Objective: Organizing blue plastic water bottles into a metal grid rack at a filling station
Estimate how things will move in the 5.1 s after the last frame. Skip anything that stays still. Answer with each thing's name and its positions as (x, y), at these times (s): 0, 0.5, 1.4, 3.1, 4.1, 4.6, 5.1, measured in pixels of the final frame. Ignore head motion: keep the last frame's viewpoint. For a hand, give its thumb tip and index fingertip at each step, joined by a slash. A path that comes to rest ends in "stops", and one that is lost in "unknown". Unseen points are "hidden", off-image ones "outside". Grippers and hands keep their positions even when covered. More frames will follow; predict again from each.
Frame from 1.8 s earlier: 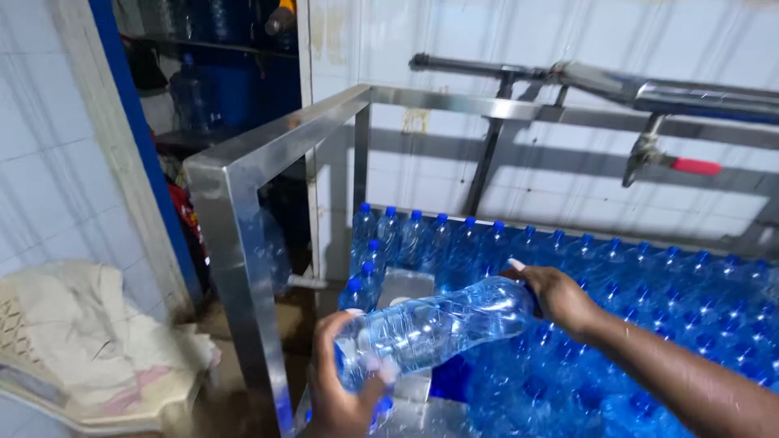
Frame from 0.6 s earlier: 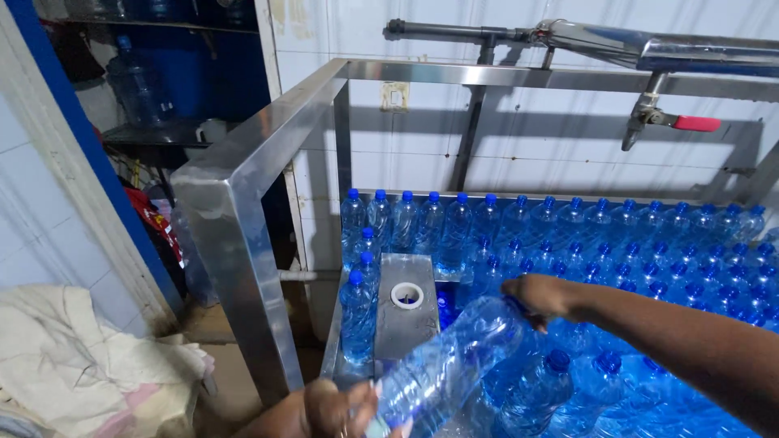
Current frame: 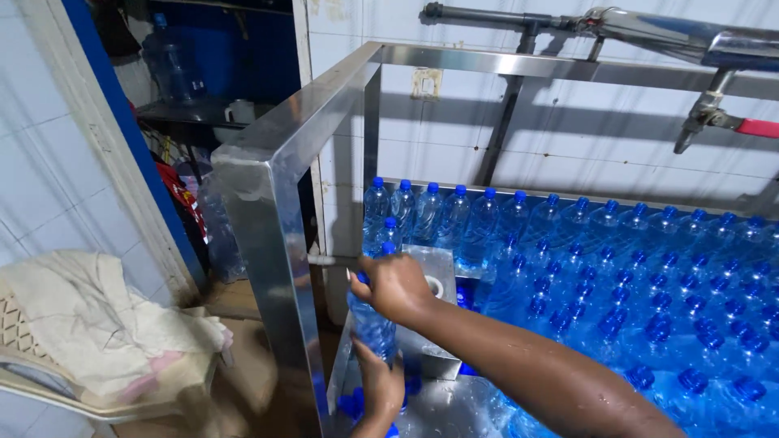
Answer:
blue plastic water bottle: hidden hidden (555, 414) (547, 394) (463, 283) (433, 246) (417, 217)
left hand: (397, 352)/(352, 332) (376, 336)/(338, 324) (399, 369)/(369, 344) unknown
right hand: (352, 276)/(369, 277) (345, 313)/(358, 306) (431, 408)/(424, 401) (619, 351)/(593, 322) (548, 212)/(567, 241) (452, 174)/(455, 179) (414, 176)/(425, 174)

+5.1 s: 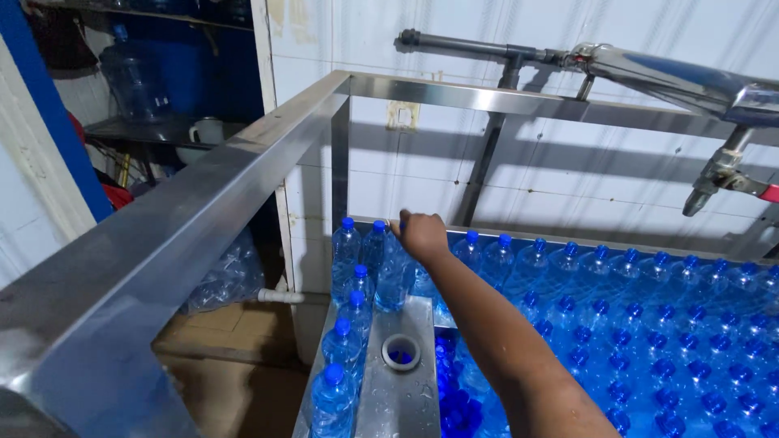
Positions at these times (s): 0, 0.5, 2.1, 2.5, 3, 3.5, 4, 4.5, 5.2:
blue plastic water bottle: hidden hidden outside (508, 434) (474, 407) outside (439, 349) (433, 273) (429, 270)
blue bottle cap: hidden (403, 433) hidden (664, 434) (612, 383) (527, 305) (478, 260) (446, 230) (438, 225)
right hand: (390, 224)/(403, 219) (408, 337)/(397, 321) outside/(544, 407) (660, 406)/(608, 376) (608, 393)/(589, 369) outside/(583, 410) (486, 267)/(488, 278) (434, 235)/(441, 230) (483, 380)/(473, 342)

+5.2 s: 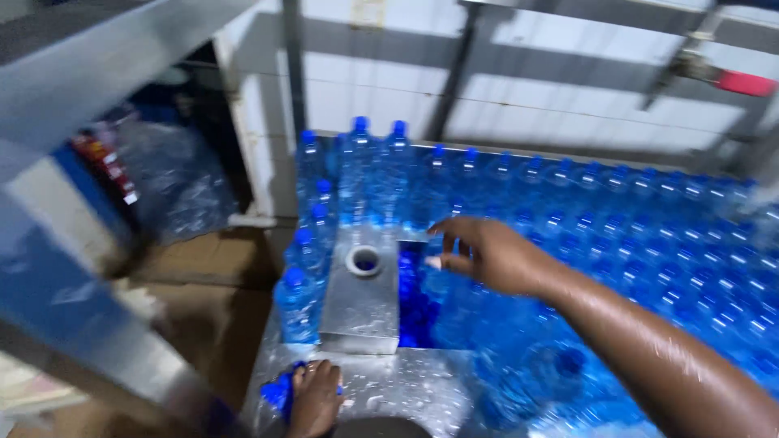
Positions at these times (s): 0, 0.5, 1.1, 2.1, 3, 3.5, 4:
blue plastic water bottle: (536, 387) (536, 387) (528, 398) (451, 358) (438, 322) (400, 302) (374, 227)
left hand: (349, 400)/(342, 379) (515, 327)/(508, 294) (453, 339)/(455, 336) (368, 315)/(368, 309) (368, 329)/(361, 311) (361, 349)/(326, 303) (354, 346)/(343, 312)
right hand: (433, 263)/(428, 234) (516, 353)/(501, 304) (523, 356)/(522, 336) (550, 372)/(551, 329) (530, 285)/(525, 271) (483, 245)/(483, 257) (357, 170)/(382, 174)

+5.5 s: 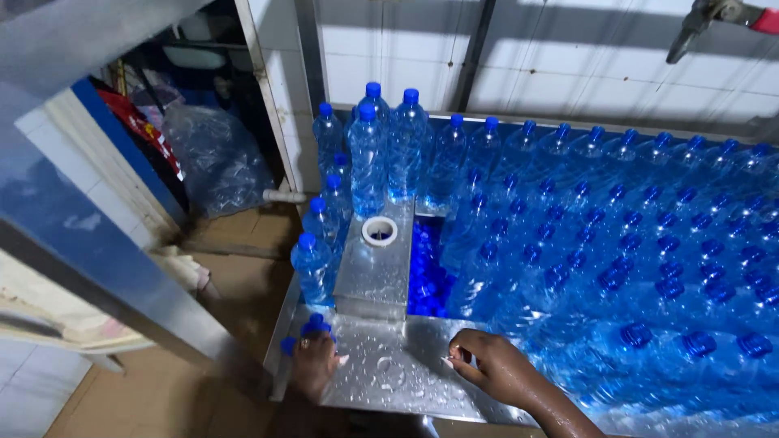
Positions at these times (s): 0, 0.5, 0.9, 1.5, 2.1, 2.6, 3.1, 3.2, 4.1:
blue plastic water bottle: hidden (529, 315) (529, 315) (521, 302) (504, 317) (472, 291) (447, 269) (451, 277) (447, 283)
blue bottle cap: hidden hidden (497, 363) (538, 250) hidden hidden (559, 236) (570, 246) hidden
left hand: (348, 358)/(332, 347) (336, 364)/(315, 334) (479, 357)/(486, 328) (443, 315)/(436, 286) (422, 314)/(444, 327) (397, 288)/(397, 271) (368, 269)/(375, 263) (379, 268)/(391, 269) (373, 285)/(381, 276)
right hand: (449, 362)/(455, 362) (469, 380)/(474, 384) (496, 328)/(470, 325) (529, 258)/(532, 244) (514, 293)/(500, 263) (588, 249)/(561, 237) (545, 257)/(552, 246) (547, 265)/(571, 251) (522, 213)/(529, 237)

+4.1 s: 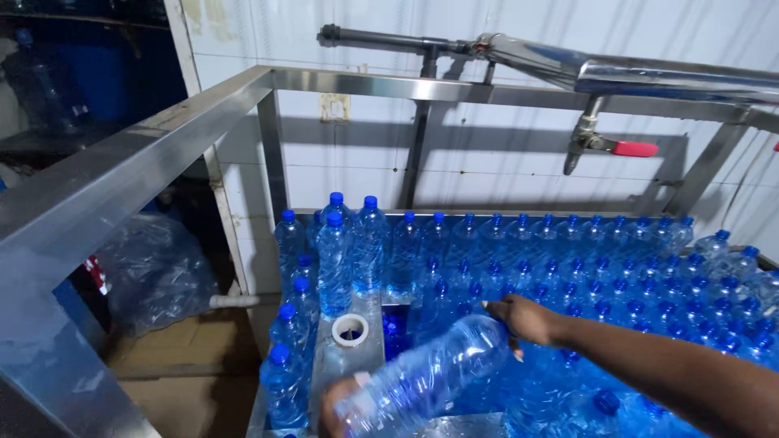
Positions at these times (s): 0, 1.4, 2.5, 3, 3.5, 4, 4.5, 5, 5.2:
blue plastic water bottle: (426, 377) (371, 260) stops
blue plastic water bottle: hidden (455, 369) (437, 366) (442, 368) (440, 375) (427, 379) (404, 352) (415, 346) (409, 327)
left hand: (347, 391)/(354, 379) outside (373, 389)/(380, 387) (383, 386)/(389, 387) (375, 373)/(415, 390) (361, 362)/(364, 363) (330, 356)/(331, 347) (339, 357)/(340, 347) (325, 332)/(326, 320)
right hand: (483, 298)/(492, 319) (376, 361)/(374, 351) (433, 324)/(430, 319) (444, 333)/(445, 335) (471, 325)/(451, 293) (497, 322)/(478, 301) (473, 299)/(468, 312) (496, 282)/(503, 309) (498, 266)/(524, 295)

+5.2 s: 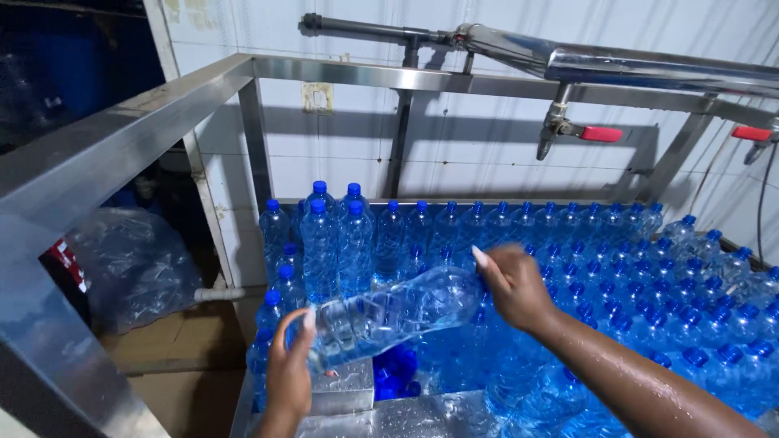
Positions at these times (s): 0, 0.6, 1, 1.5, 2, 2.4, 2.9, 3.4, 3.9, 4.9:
blue plastic water bottle: (392, 316) (346, 331) (321, 316) (312, 308) stops
blue plastic water bottle: hidden hidden hidden hidden (466, 343) (463, 344) (453, 358) (432, 349) (418, 347) (408, 368)
blue bottle cap: hidden hidden hidden (339, 407) hidden hidden hidden (514, 309) hidden hidden
left hand: (309, 323)/(310, 313) (342, 391)/(292, 364) outside/(280, 425) (348, 408)/(347, 406) (394, 368)/(399, 359) (380, 376)/(388, 376) (371, 379)/(405, 398) (357, 374)/(354, 341) (358, 369)/(362, 364) (386, 427)/(344, 379)
right hand: (477, 254)/(502, 282) (372, 246)/(385, 253) (298, 261)/(320, 267) (348, 407)/(328, 362) (473, 300)/(474, 285) (470, 299)/(478, 290) (467, 318)/(453, 293) (518, 302)/(498, 294) (494, 289)/(478, 279) (477, 285)/(499, 323)

